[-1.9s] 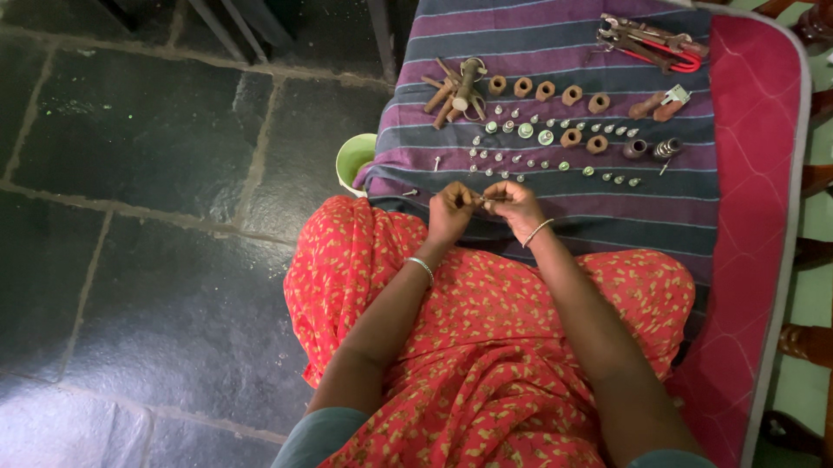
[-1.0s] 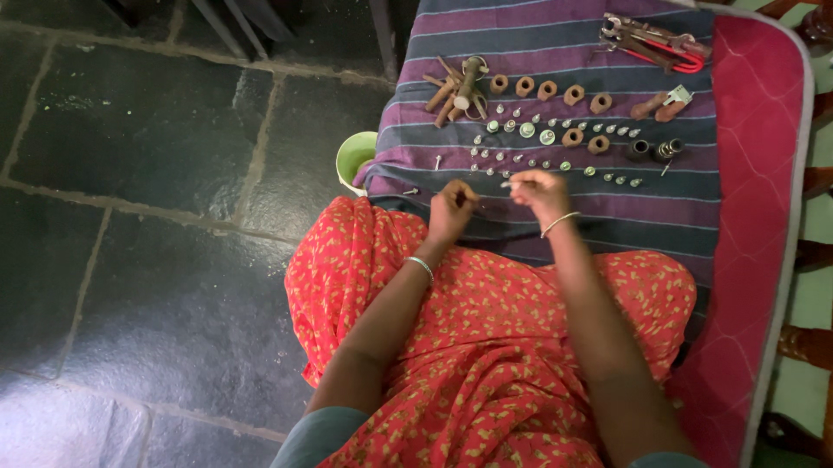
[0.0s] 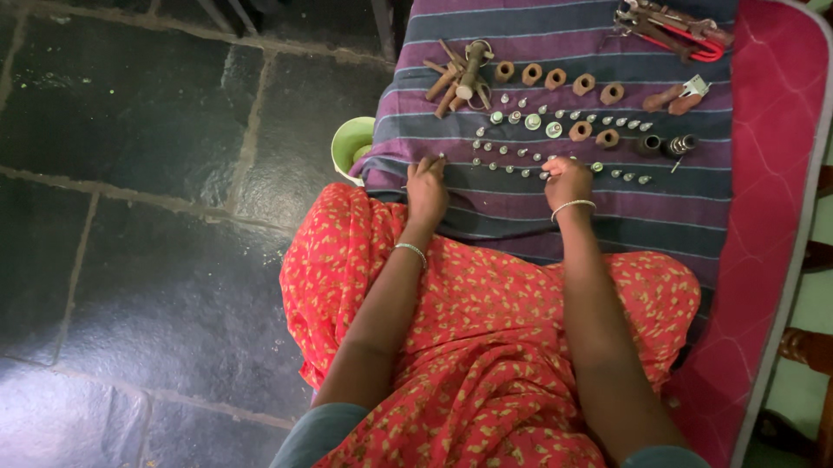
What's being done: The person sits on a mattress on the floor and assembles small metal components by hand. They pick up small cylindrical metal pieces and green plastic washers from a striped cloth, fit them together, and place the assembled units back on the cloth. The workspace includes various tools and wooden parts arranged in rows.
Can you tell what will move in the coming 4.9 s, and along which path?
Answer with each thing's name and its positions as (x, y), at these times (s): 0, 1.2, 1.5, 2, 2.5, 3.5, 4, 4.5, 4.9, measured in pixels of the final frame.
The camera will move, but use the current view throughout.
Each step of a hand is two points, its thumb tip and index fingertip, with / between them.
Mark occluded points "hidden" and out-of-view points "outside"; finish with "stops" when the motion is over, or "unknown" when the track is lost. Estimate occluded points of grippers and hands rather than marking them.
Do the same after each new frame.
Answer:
small silver bolt with nut: (441, 157) (454, 179) (457, 184) (486, 201) stops
left hand: (436, 176)/(444, 158) (437, 186)/(442, 178) (449, 185)/(452, 183) (489, 208)/(487, 197) stops
right hand: (555, 177)/(546, 166) (492, 208)/(488, 205) (484, 211)/(486, 198) (490, 198)/(493, 199) (494, 199)/(492, 197) (493, 198)/(493, 193) (496, 203)/(493, 189) (494, 204)/(495, 193) (496, 198)/(495, 191)

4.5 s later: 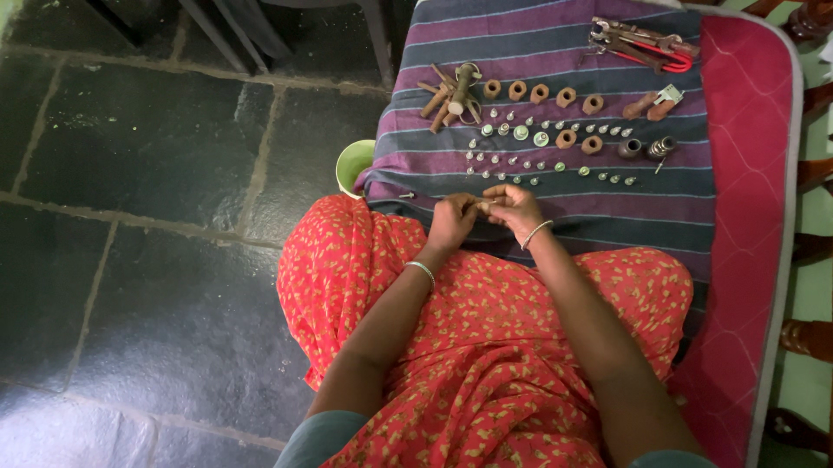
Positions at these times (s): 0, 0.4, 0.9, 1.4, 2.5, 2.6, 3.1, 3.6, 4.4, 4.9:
small silver bolt with nut: (480, 203) (481, 202) (483, 202) (484, 203) (482, 204) (485, 203) (481, 202) (482, 203) (553, 181) (552, 182)
left hand: (476, 206)/(476, 201) (477, 205)/(477, 200) (475, 205)/(476, 199) (475, 205)/(475, 200) (476, 205)/(476, 200) (475, 204)/(475, 200) (475, 204)/(474, 200) (474, 202)/(472, 198) (405, 186)/(405, 184) (416, 190)/(405, 185)
right hand: (487, 207)/(488, 197) (489, 201)/(488, 195) (489, 203)/(487, 193) (488, 206)/(486, 193) (487, 206)/(486, 196) (488, 207)/(486, 193) (488, 203)/(485, 196) (491, 198)/(490, 199) (561, 173)/(557, 175) (576, 168)/(576, 163)

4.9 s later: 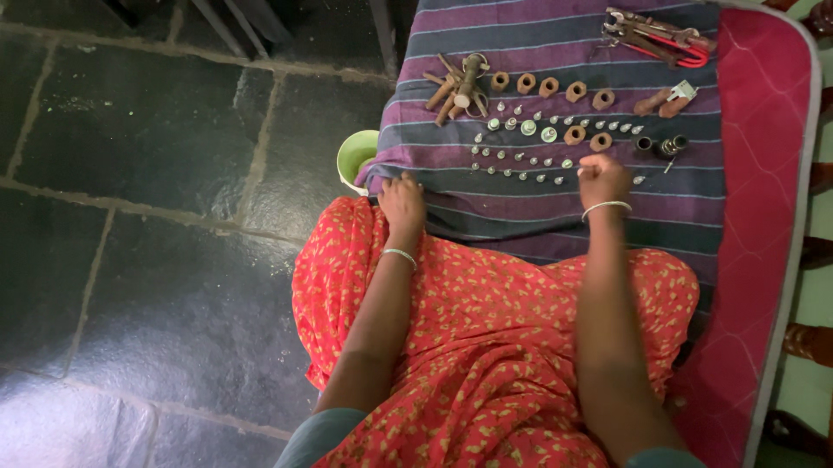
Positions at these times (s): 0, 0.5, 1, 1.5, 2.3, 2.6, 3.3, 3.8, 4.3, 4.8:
left hand: (419, 188)/(408, 183) (481, 198)/(482, 198) (486, 202)/(488, 195) (485, 201)/(484, 197) stops
right hand: (583, 166)/(583, 161) (495, 195)/(493, 197) (493, 195)/(495, 198) stops

